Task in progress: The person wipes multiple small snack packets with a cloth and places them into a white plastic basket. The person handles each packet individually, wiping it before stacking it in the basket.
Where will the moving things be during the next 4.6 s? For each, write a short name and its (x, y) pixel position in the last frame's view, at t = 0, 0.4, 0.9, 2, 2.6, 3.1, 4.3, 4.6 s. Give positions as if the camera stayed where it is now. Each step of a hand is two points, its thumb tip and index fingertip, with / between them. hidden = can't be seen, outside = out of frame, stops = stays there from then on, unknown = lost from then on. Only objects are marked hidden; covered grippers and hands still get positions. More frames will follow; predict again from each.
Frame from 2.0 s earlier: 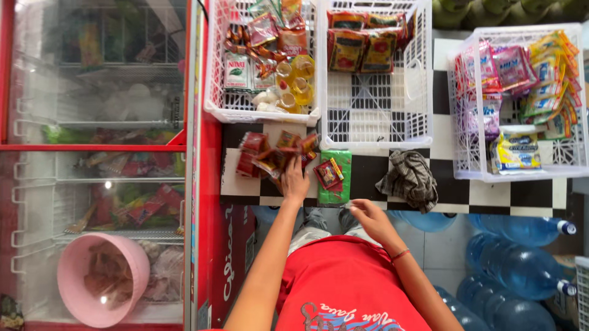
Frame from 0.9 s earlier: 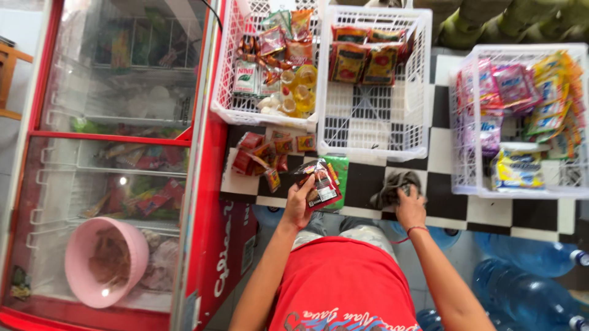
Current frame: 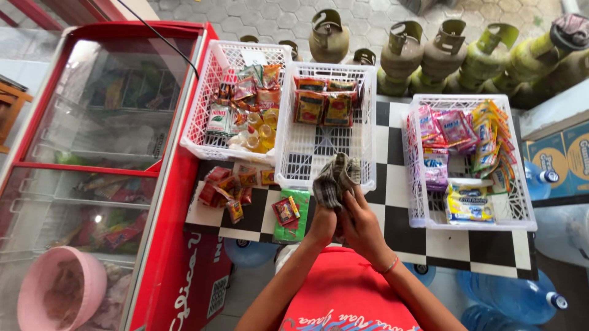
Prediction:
grey checked cloth: (335, 181) (339, 176) (357, 175) (405, 178) (349, 183) (353, 186) (360, 181) (358, 181)
red and yellow snack packet: hidden hidden hidden (339, 198) (337, 180) (335, 163) hidden (345, 191)
left hand: (331, 191)/(339, 179) (334, 192)/(348, 192) (350, 198)/(365, 194) (339, 193)/(349, 188) (327, 181)/(343, 176) (325, 171)/(348, 166) (355, 192)/(365, 187) (338, 177)/(360, 177)
right hand: (345, 208)/(346, 186) (349, 205)/(347, 187) (357, 208)/(365, 180) (421, 179)/(400, 163) (354, 217)/(351, 197) (353, 216)/(350, 206) (357, 205)/(365, 176) (371, 197)/(364, 172)

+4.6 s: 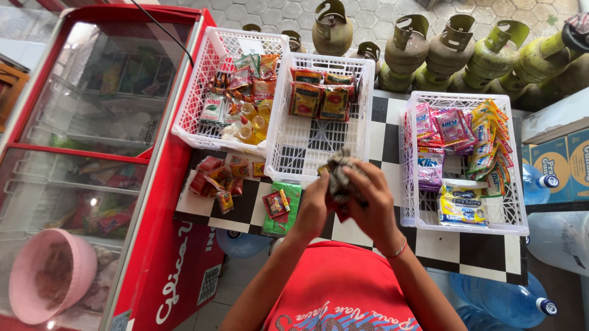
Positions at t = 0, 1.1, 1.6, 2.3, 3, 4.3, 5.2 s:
grey checked cloth: (341, 179) (362, 202) (343, 209) (357, 215) (355, 215) (355, 215) (330, 233)
red and yellow snack packet: (329, 188) (342, 197) (338, 203) (333, 212) (352, 125) (343, 108) (343, 108)
small dark red packet with yellow edge: (276, 203) (276, 203) (276, 203) (276, 203) (276, 203) (275, 209) (266, 222)
left hand: (323, 174)/(346, 175) (328, 173)/(319, 161) (327, 183)/(336, 163) (321, 184)/(327, 172) (316, 166)/(314, 156) (279, 219)/(262, 203) (262, 222)/(262, 216)
right hand: (354, 197)/(347, 171) (358, 201)/(358, 182) (341, 210)/(340, 188) (360, 221)/(363, 207) (354, 140)/(353, 139) (320, 218)/(318, 213) (335, 232)/(335, 218)

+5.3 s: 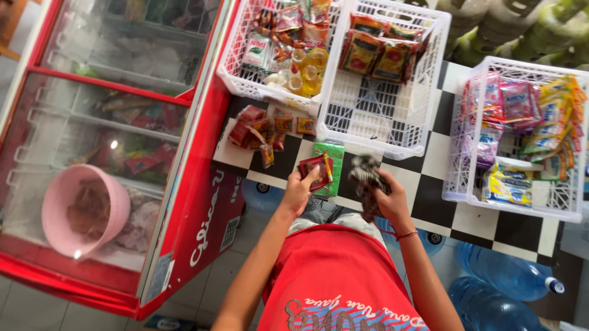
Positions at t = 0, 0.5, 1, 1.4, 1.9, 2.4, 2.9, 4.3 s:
grey checked cloth: (367, 182) (346, 157) (424, 172) (345, 134) (341, 138) (343, 154) (362, 159) (342, 145)
small dark red packet with yellow edge: (316, 171) (325, 167) (337, 162) (333, 151) hidden hidden hidden hidden
left hand: (316, 167)/(322, 165) (331, 165)/(346, 170) (318, 150)/(338, 147) (334, 166)/(343, 181) (333, 166)/(343, 184) (327, 155)/(350, 157) (356, 165)/(356, 142) (333, 139)/(348, 142)
right hand: (374, 188)/(375, 172) (338, 184)/(356, 150) (408, 168)/(421, 160) (347, 151)/(349, 135) (346, 160)/(350, 140) (331, 182)/(346, 144) (363, 164)/(361, 156) (342, 167)/(343, 147)

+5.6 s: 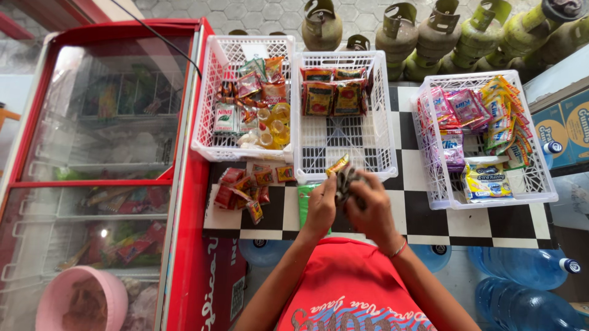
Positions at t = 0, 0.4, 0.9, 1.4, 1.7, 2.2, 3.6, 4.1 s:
grey checked cloth: (349, 187) (343, 190) (360, 191) (325, 170) (314, 179) (322, 191) (390, 171) (328, 175)
small dark red packet with yellow edge: (337, 168) (327, 164) (326, 171) hidden hidden hidden (325, 188) hidden
left hand: (330, 176)/(348, 182) (312, 168)/(334, 167) (333, 183)/(343, 180) (322, 184)/(342, 177) (307, 183)/(333, 176) (308, 184)/(336, 181) (317, 193)/(322, 184) (324, 190)/(334, 181)
right hand: (351, 197)/(349, 184) (346, 199)/(351, 184) (357, 191)/(361, 176) (334, 192)/(334, 165) (329, 203)/(327, 182) (331, 228)/(329, 187) (396, 181)/(395, 174) (336, 207)/(336, 181)

